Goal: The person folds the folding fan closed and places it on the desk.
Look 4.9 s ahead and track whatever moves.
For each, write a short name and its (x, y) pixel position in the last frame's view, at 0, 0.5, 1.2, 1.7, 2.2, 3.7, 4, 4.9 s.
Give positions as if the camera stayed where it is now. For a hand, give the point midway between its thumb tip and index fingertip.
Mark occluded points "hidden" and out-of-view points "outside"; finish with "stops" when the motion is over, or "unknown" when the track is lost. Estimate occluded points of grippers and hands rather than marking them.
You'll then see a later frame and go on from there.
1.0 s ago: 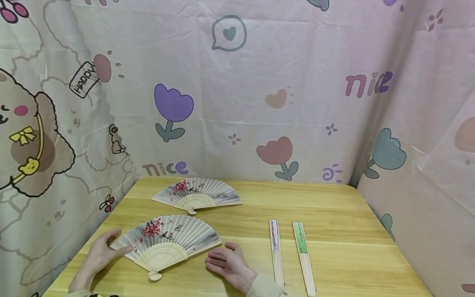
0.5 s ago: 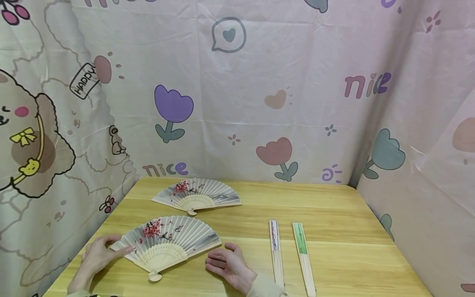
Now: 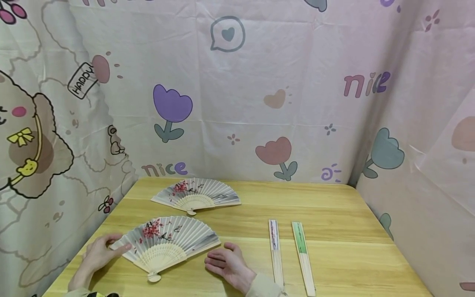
white folding fan with red blossoms: (164, 241) (164, 241) (164, 241) (165, 240) (166, 235) (184, 216) (189, 213) (207, 205)
left hand: (118, 242) (118, 240) (120, 243) (117, 242) (118, 239) (131, 220) (137, 217) (157, 210)
right hand: (213, 252) (208, 252) (206, 249) (197, 247) (198, 244) (220, 231) (226, 227) (243, 220)

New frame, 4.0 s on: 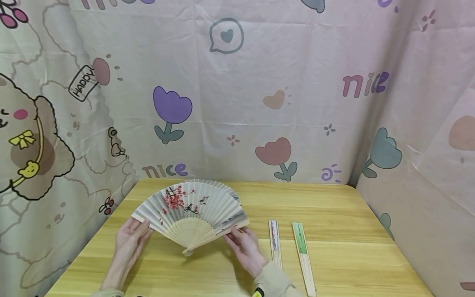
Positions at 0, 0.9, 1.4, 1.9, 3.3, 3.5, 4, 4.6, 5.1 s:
white folding fan with red blossoms: (189, 214) (207, 206) (219, 199) (230, 198) (238, 198) (239, 200) (238, 203) (236, 208) (235, 212)
left hand: (138, 218) (158, 211) (168, 206) (182, 206) (214, 218) (216, 219) stops
right hand: (226, 227) (243, 221) (246, 219) (247, 221) (249, 224) (247, 225) (247, 226) (245, 230) (244, 231)

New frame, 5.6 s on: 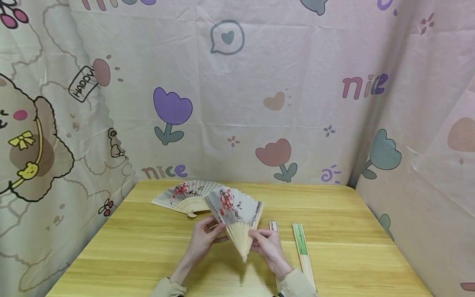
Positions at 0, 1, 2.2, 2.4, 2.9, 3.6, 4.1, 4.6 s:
white folding fan with red blossoms: (237, 219) (239, 223) (240, 227) (241, 228) stops
left hand: (220, 223) (223, 223) (227, 225) (228, 225) (229, 227) stops
right hand: (243, 235) (241, 239) (240, 238) (240, 240) (239, 242) stops

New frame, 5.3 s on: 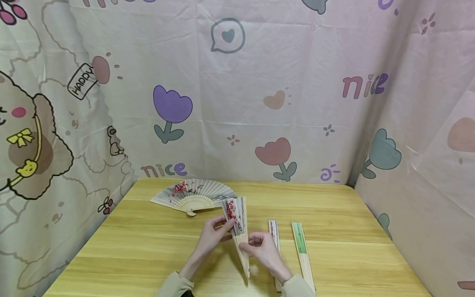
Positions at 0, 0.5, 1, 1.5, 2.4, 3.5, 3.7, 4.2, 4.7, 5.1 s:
white folding fan with red blossoms: (238, 232) (238, 234) (238, 236) (238, 238) (237, 243) (247, 246) (249, 247) (251, 249) stops
left hand: (230, 223) (230, 222) (230, 222) (230, 221) (231, 221) (243, 221) (244, 222) stops
right hand: (235, 248) (234, 251) (233, 253) (233, 255) (233, 261) (245, 269) (247, 270) (250, 269) stops

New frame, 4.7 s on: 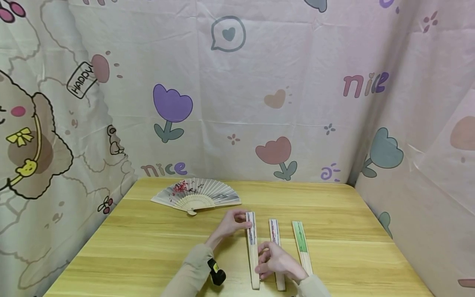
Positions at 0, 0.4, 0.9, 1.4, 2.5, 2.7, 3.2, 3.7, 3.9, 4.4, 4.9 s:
white folding fan with red blossoms: (252, 248) (254, 249) (255, 250) (254, 252) (255, 235) stops
left hand: (246, 222) (247, 222) (248, 224) (248, 225) (242, 219) (239, 216) (230, 213) (219, 211) (213, 210) (189, 206) (174, 205)
right hand: (252, 267) (252, 266) (253, 267) (255, 267) (254, 259) (253, 254) (249, 244) (243, 232) (240, 228) (234, 218) (223, 213)

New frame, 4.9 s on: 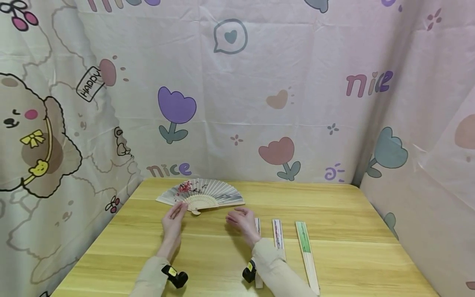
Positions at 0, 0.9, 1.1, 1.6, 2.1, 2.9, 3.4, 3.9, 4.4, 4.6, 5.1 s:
white folding fan with red blossoms: (200, 195) (200, 195) (200, 195) (199, 194) (201, 194) (204, 191) (206, 190) (211, 187) (219, 187) (221, 188) (229, 191)
left hand: (178, 205) (172, 206) (174, 206) (174, 208) (171, 208) (172, 205) (180, 202) (184, 202) (195, 204) (198, 206) (206, 209)
right hand: (226, 212) (209, 211) (209, 208) (207, 206) (207, 205) (212, 207) (217, 208) (223, 209) (229, 211) (233, 214) (240, 218)

